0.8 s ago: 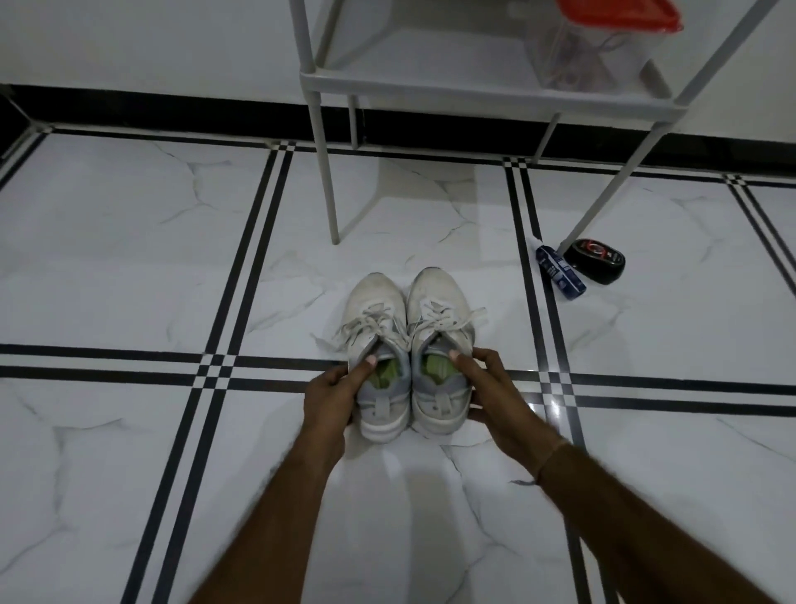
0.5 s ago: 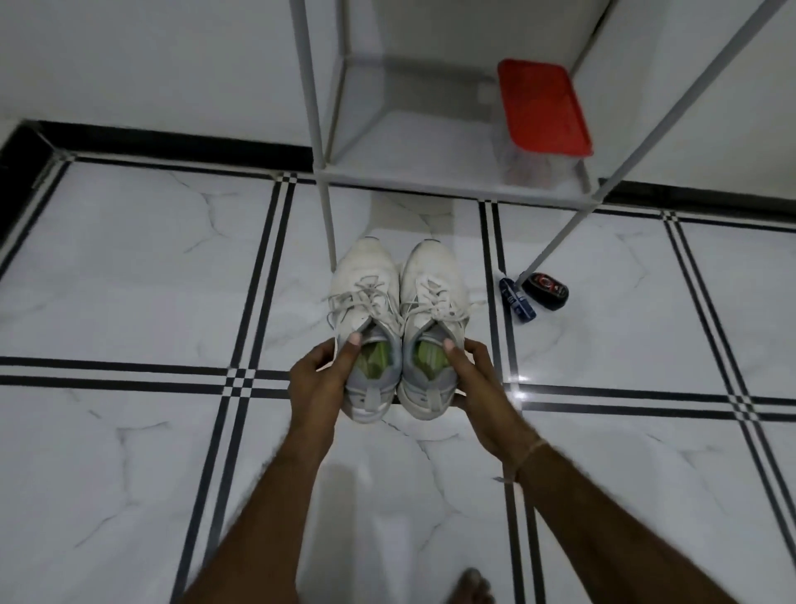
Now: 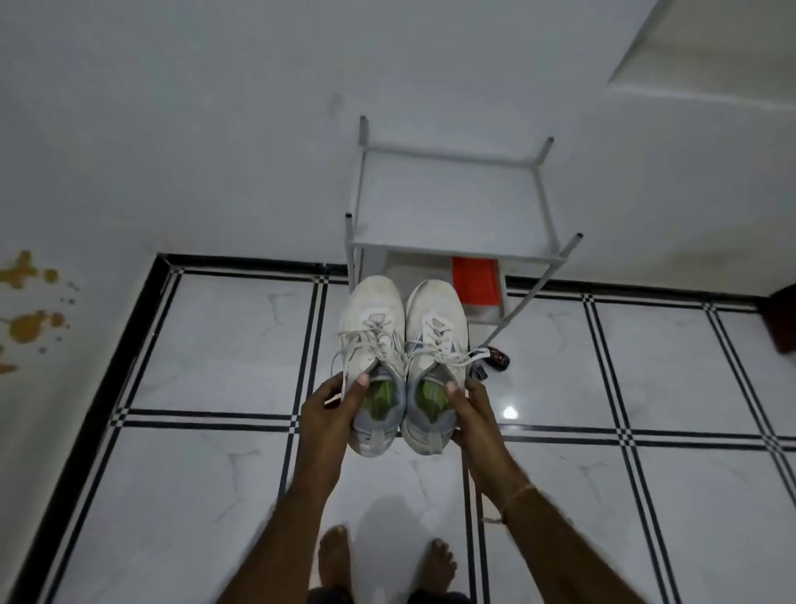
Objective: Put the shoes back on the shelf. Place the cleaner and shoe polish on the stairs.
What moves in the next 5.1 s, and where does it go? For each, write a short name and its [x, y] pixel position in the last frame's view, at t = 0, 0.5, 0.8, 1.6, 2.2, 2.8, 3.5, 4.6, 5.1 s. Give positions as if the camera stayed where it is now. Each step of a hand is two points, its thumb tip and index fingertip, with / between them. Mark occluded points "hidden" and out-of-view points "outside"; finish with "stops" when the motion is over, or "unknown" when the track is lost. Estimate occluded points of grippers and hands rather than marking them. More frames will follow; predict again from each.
white sneaker: [374, 365] [392, 167] [429, 97] [413, 88] [413, 88] [413, 88] [413, 88] [413, 88] hidden
white sneaker: [434, 365] [474, 176] [485, 110] [459, 97] [459, 97] [459, 97] [459, 97] [459, 97] hidden
blue cleaner spray bottle: [478, 370] [478, 370] [478, 370] [478, 370] [478, 370] [478, 370] [479, 361] outside outside
black shoe polish container: [496, 359] [496, 359] [496, 359] [496, 359] [496, 359] [505, 335] [507, 364] outside outside
left hand: [368, 381]/[367, 378] [383, 172]/[382, 190] [420, 96]/[417, 128] [401, 120]/[384, 129] [493, 284]/[469, 286] [494, 352]/[474, 352] [489, 366]/[471, 360] outside outside
right hand: [448, 389]/[449, 377] [489, 193]/[481, 196] [498, 122]/[483, 137] [476, 126]/[477, 141] [530, 291]/[530, 291] [510, 348]/[518, 327] [510, 356]/[517, 354] outside outside

